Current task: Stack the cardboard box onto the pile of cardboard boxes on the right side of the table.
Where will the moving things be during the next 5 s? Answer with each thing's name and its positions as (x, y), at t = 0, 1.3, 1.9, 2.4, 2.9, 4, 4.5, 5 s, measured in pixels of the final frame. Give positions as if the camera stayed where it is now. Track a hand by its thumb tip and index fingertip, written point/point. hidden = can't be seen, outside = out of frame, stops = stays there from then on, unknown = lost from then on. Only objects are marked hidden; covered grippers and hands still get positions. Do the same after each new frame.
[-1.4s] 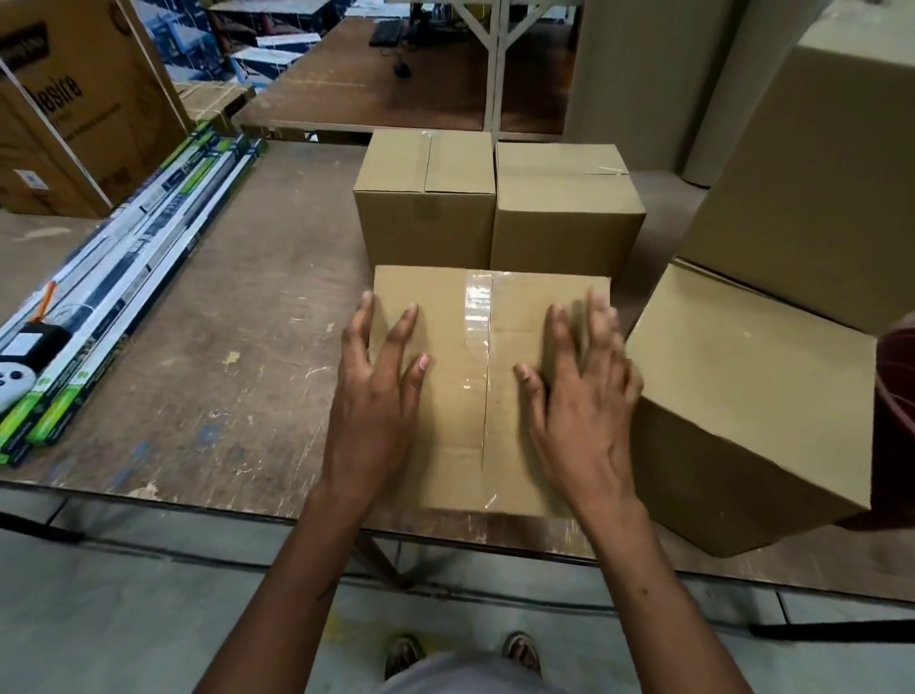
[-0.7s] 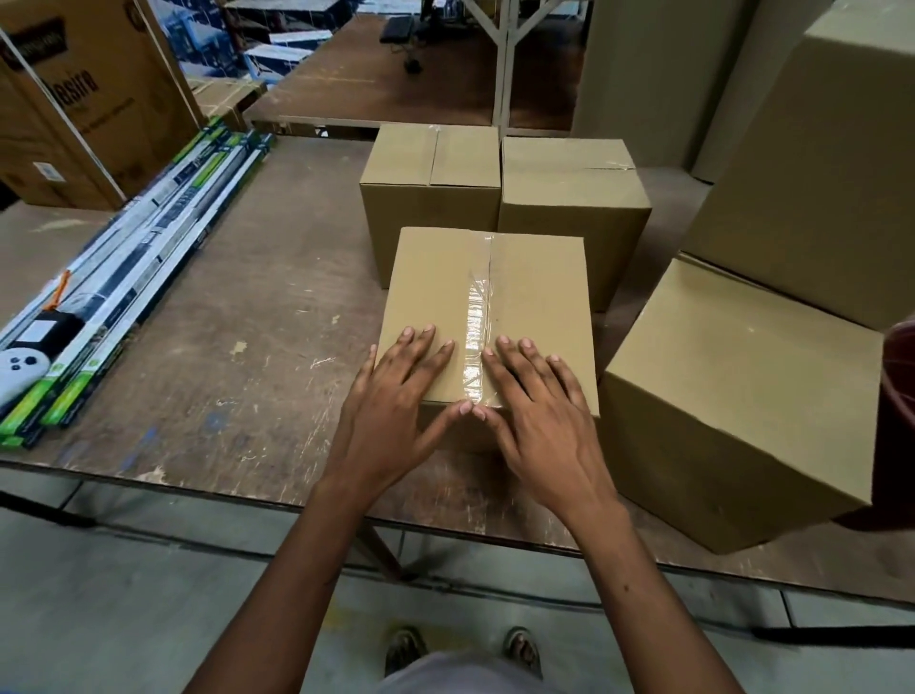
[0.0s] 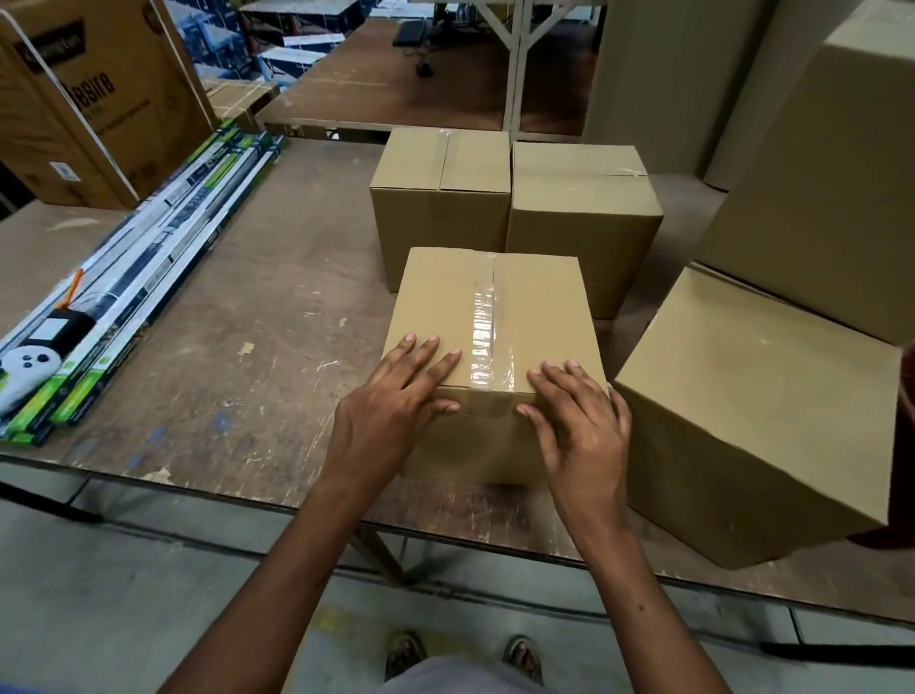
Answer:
brown cardboard box: (489, 361) (498, 372) (506, 386) (509, 376) (480, 366) (483, 372) (482, 378) (486, 380)
left hand: (454, 394)/(451, 342) (425, 407)/(403, 351) (478, 348)/(434, 285) (485, 370)/(459, 314) (473, 440)/(438, 330) (462, 433)/(433, 363) (452, 449)/(432, 395) (451, 483)/(423, 424)
right hand: (533, 401)/(542, 365) (568, 411)/(581, 361) (551, 335)/(570, 294) (514, 380)/(532, 336) (514, 355)/(516, 330) (503, 434)/(535, 358) (522, 448)/(564, 393) (523, 470)/(572, 427)

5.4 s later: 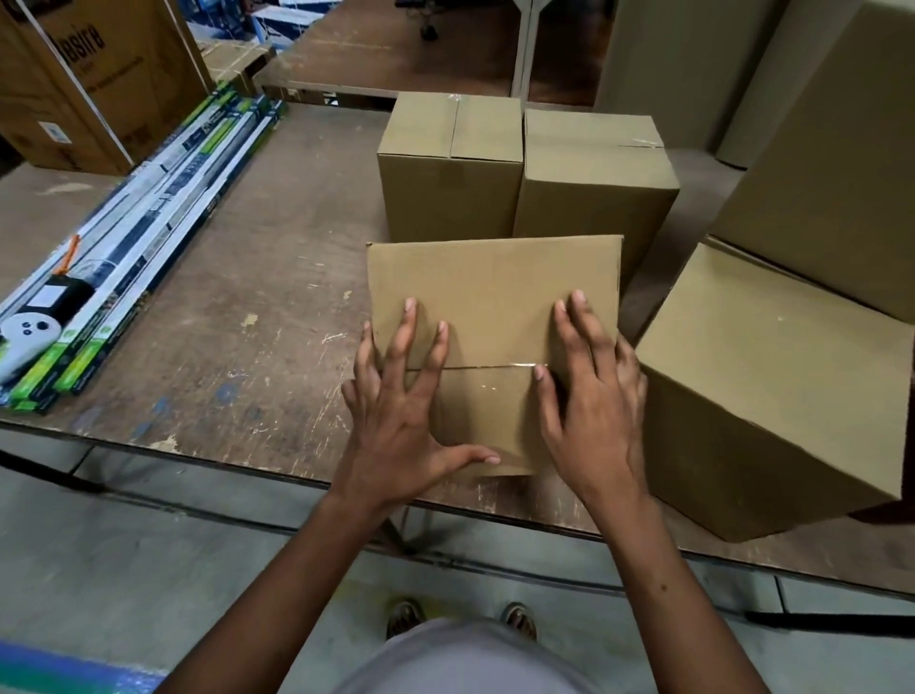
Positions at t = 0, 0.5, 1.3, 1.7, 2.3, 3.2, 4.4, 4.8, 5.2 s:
brown cardboard box: (496, 351) (507, 331) (485, 341) (489, 337) (463, 317) (490, 350) (594, 186) (795, 208) (847, 282)
left hand: (504, 453)/(441, 322) (497, 439)/(460, 281) (457, 393)/(428, 298) (433, 379)/(372, 308) (488, 365)/(484, 283) (447, 397)/(433, 334) (535, 255)/(527, 19) (737, 276)/(768, 27) (875, 289)/(884, 85)
right hand: (543, 361)/(570, 299) (550, 321)/(576, 272) (502, 379)/(542, 317) (512, 374)/(540, 320) (518, 386)/(514, 279) (525, 413)/(549, 354) (709, 309)/(856, 182) outside outside

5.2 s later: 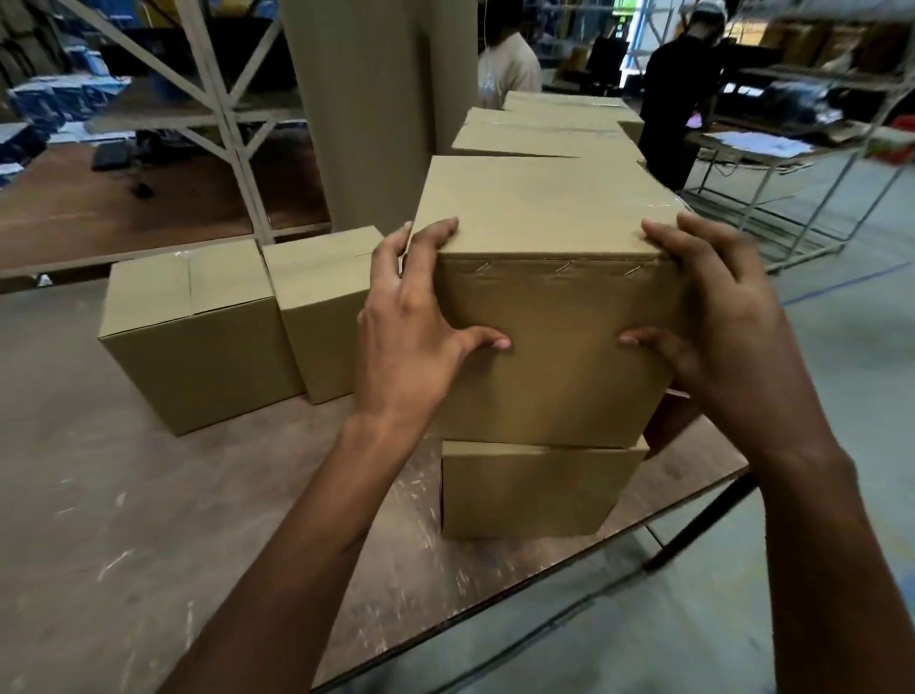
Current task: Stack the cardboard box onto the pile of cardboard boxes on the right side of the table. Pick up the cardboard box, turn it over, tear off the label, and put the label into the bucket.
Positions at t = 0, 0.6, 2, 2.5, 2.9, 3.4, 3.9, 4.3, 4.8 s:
brown cardboard box: (550, 301) (560, 297) (527, 296) (566, 308) stops
brown cardboard box: (200, 332) (200, 332) (200, 332) (200, 332) (200, 332) (200, 332) (186, 321) (183, 335) (197, 392)
left hand: (518, 338)/(453, 218) (558, 334)/(498, 210) (555, 312)/(486, 193) (443, 366)/(394, 275) (264, 417)/(196, 336) (170, 376)/(119, 318) (181, 354)/(144, 307) (163, 408)/(126, 389) (183, 440)/(74, 425)
right hand: (628, 331)/(660, 220) (654, 329)/(717, 208) (632, 300)/(734, 203) (464, 360)/(482, 272) (275, 407)/(281, 320) (218, 370)/(226, 314) (242, 339)/(227, 285) (221, 375)/(251, 325) (222, 432)/(300, 375)

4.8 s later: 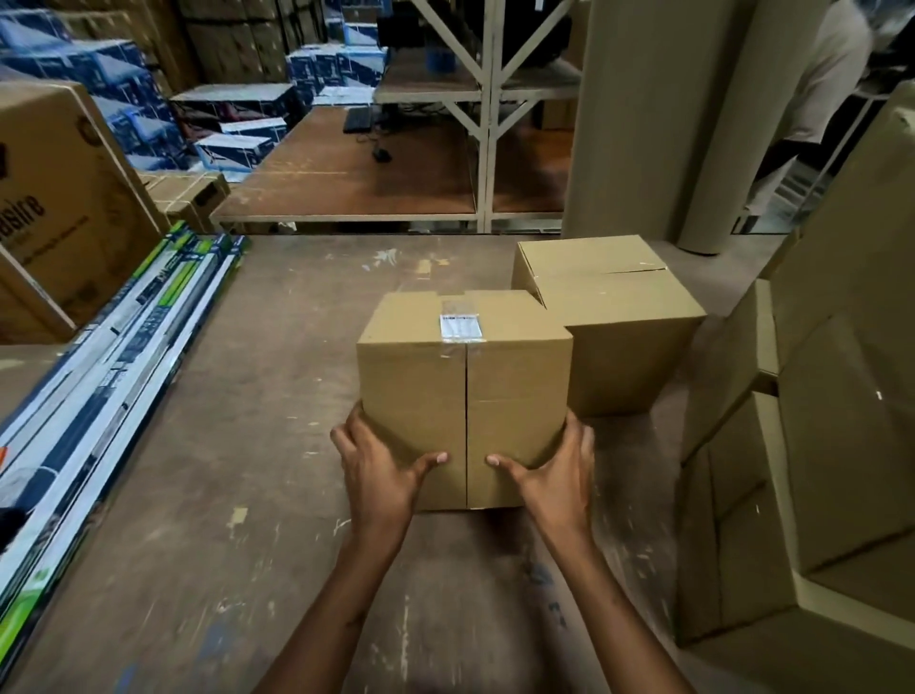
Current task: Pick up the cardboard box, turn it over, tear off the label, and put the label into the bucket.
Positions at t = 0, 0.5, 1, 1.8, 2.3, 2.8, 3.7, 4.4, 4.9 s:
brown cardboard box: (465, 396) (472, 485) (512, 577) (505, 568) stops
white barcode label with clear tape: (460, 328) (464, 472) (513, 606) outside outside outside outside outside outside
left hand: (454, 449)/(364, 401) (446, 613)/(346, 558) outside outside/(500, 681) outside/(498, 663) outside outside outside outside
right hand: (486, 449)/(564, 406) (499, 615)/(591, 559) outside/(646, 693) outside outside/(569, 651) outside outside outside outside

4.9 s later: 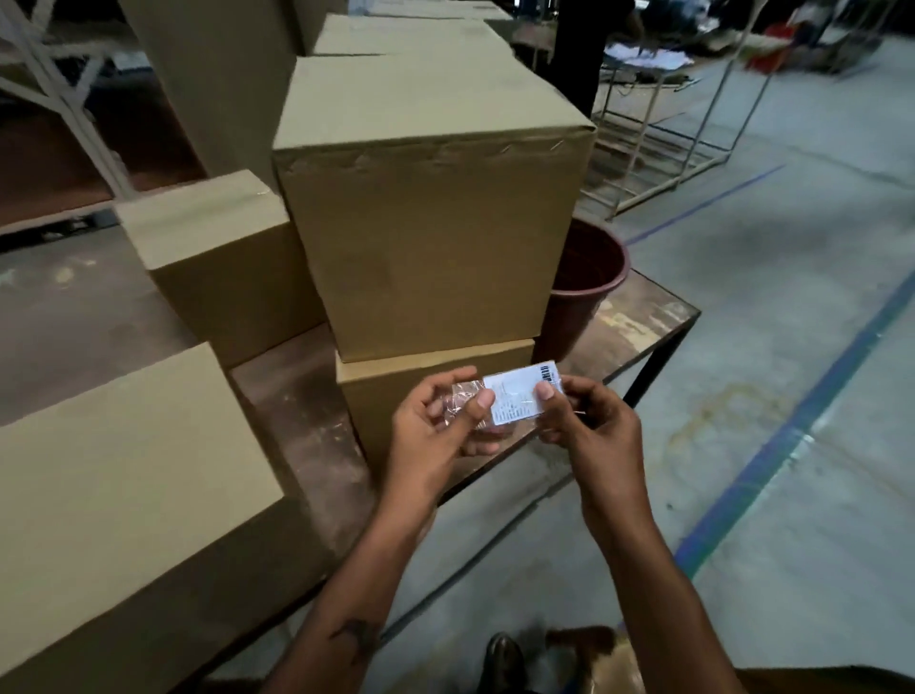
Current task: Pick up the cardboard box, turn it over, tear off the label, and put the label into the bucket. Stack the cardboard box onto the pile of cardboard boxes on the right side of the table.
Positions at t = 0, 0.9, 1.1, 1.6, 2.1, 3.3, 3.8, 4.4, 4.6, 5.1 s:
brown cardboard box: (136, 529) (136, 529) (136, 529) (136, 529) (136, 529) (181, 491) (206, 481) (213, 456) (192, 475) (156, 507)
white barcode label with clear tape: (520, 393) (606, 289) (604, 275) (575, 264) hidden hidden hidden hidden hidden hidden
left hand: (484, 393)/(473, 372) (584, 307)/(596, 304) (587, 295)/(599, 292) (598, 294)/(575, 285) (605, 294)/(576, 281) (53, 648)/(34, 596) outside outside outside outside
right hand: (545, 382)/(548, 375) (633, 267)/(629, 266) (632, 254)/(630, 249) (601, 240)/(597, 242) (595, 259)/(589, 258) (208, 542)/(226, 493) (225, 507)/(279, 463) outside/(44, 537) outside (172, 527)/(179, 482)

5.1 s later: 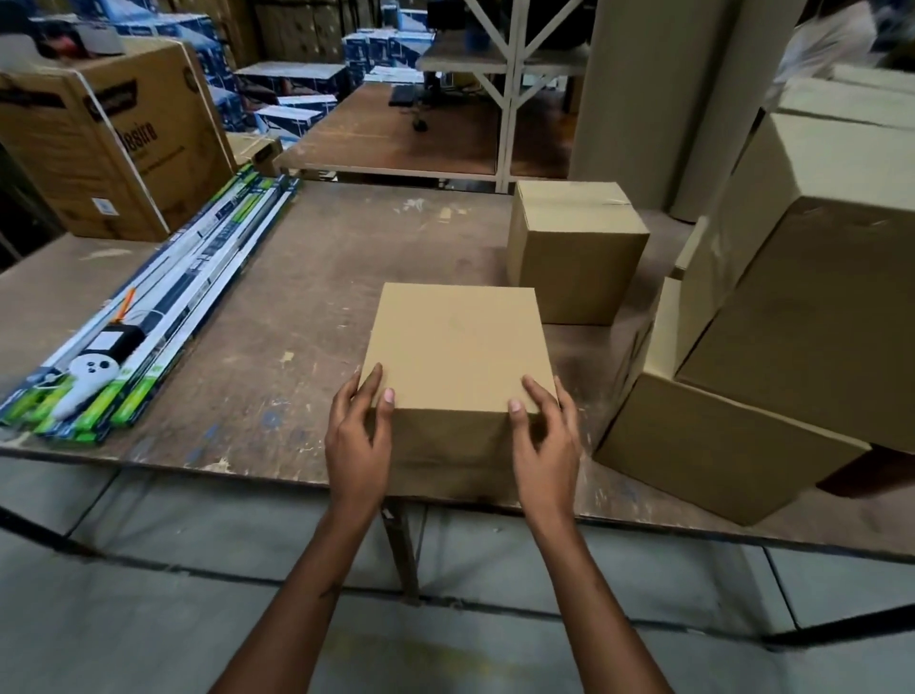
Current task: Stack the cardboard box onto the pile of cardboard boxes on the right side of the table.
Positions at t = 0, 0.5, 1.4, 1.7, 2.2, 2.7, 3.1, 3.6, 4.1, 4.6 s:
brown cardboard box: (455, 386) (457, 388) (487, 391) (489, 386) (485, 356) (482, 403) (481, 404) (487, 364) (496, 401) (490, 404)
left hand: (385, 390)/(378, 363) (407, 401)/(379, 367) (433, 385)/(413, 371) (429, 379)/(415, 358) (419, 431)/(389, 382) (432, 478)/(395, 439) (434, 347)/(385, 322) (449, 398)/(383, 350) (454, 465)/(398, 419) (365, 428)/(390, 426)
right hand: (517, 396)/(526, 373) (514, 393)/(531, 371) (461, 401)/(480, 358) (545, 398)/(607, 385) (529, 445)/(575, 422) (505, 496)/(551, 471) (548, 386)/(596, 366) (535, 405)/(599, 366) (523, 495)/(572, 469) (499, 442)/(544, 377)

